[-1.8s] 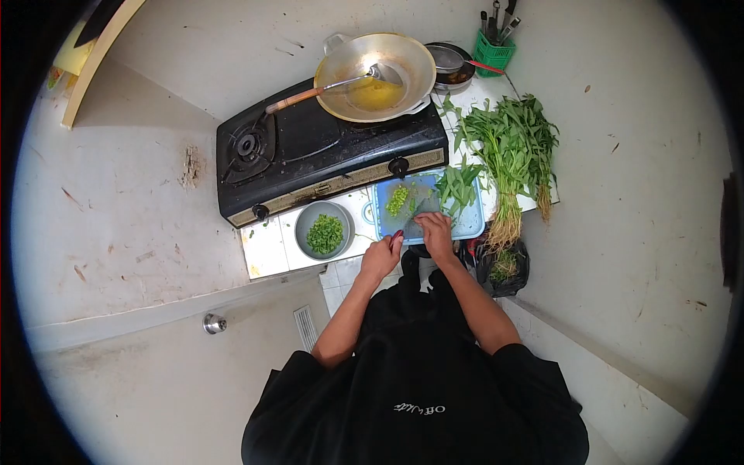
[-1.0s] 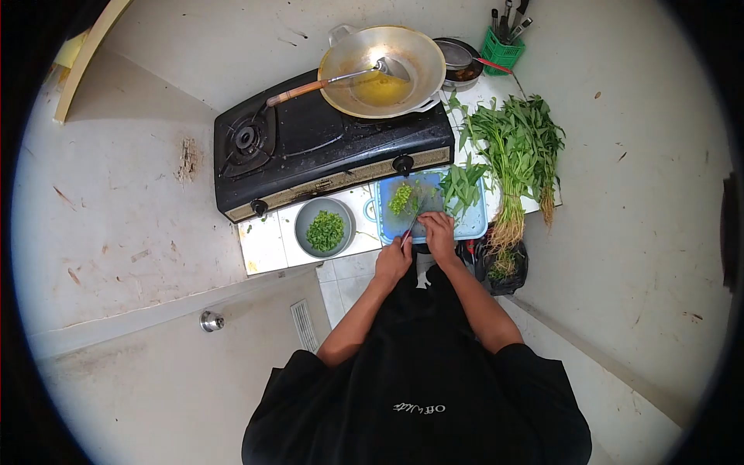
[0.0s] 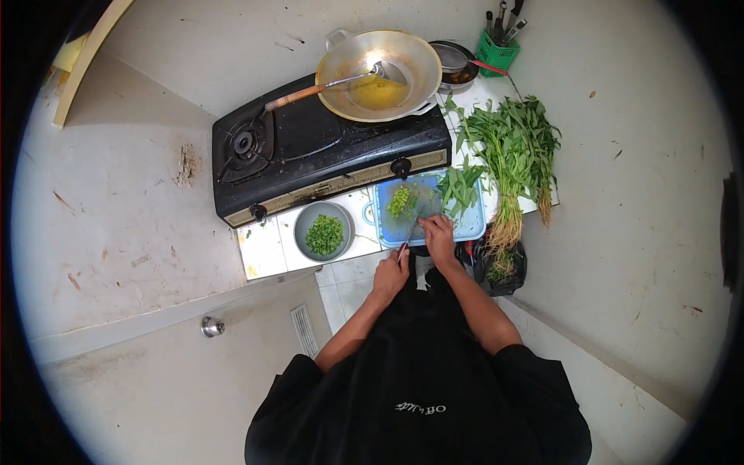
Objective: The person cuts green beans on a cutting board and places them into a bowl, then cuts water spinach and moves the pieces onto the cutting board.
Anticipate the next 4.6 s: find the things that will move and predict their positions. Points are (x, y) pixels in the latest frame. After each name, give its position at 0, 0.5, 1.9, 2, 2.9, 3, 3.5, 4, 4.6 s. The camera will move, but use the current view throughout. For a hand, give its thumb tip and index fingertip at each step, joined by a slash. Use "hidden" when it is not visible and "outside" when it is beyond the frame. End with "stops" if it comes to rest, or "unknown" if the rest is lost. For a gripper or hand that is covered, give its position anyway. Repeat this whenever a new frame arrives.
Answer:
right hand: (426, 224)/(420, 217) (425, 223)/(421, 218) (425, 219)/(431, 206) (424, 220)/(431, 206) (425, 220)/(428, 213) (426, 220)/(428, 213) (422, 217)/(425, 205) stops

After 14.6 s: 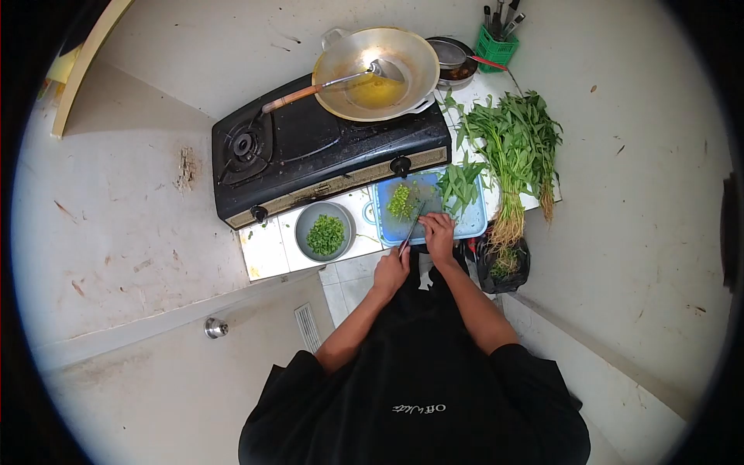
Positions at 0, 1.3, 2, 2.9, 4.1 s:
left hand: (408, 246)/(399, 251) (412, 236)/(402, 241) (407, 231)/(398, 238) (414, 236)/(405, 242) (407, 247)/(399, 251)

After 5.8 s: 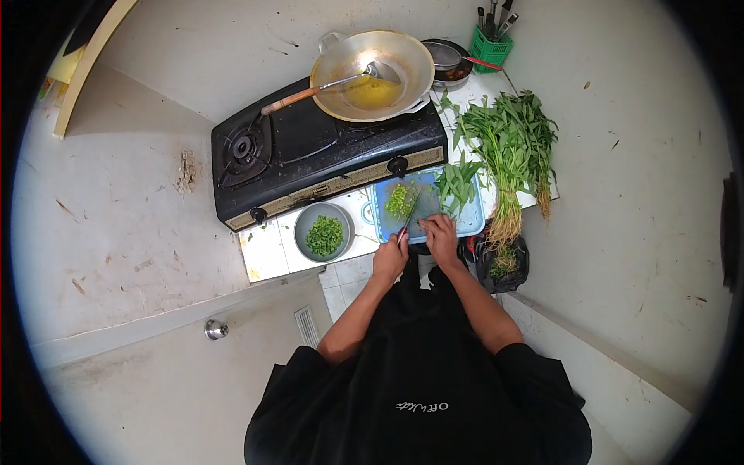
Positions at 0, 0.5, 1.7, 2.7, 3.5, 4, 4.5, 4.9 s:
red-handled kitchen knife: (407, 223) (410, 236) (410, 225) (409, 239) (410, 240) (414, 230) (415, 234) (411, 240)
left hand: (405, 234)/(396, 239) (410, 246)/(401, 252) (407, 234)/(398, 240) (408, 249)/(397, 253) (409, 252)/(399, 256) (413, 240)/(403, 244) (414, 243)/(405, 247) (408, 253)/(397, 258)

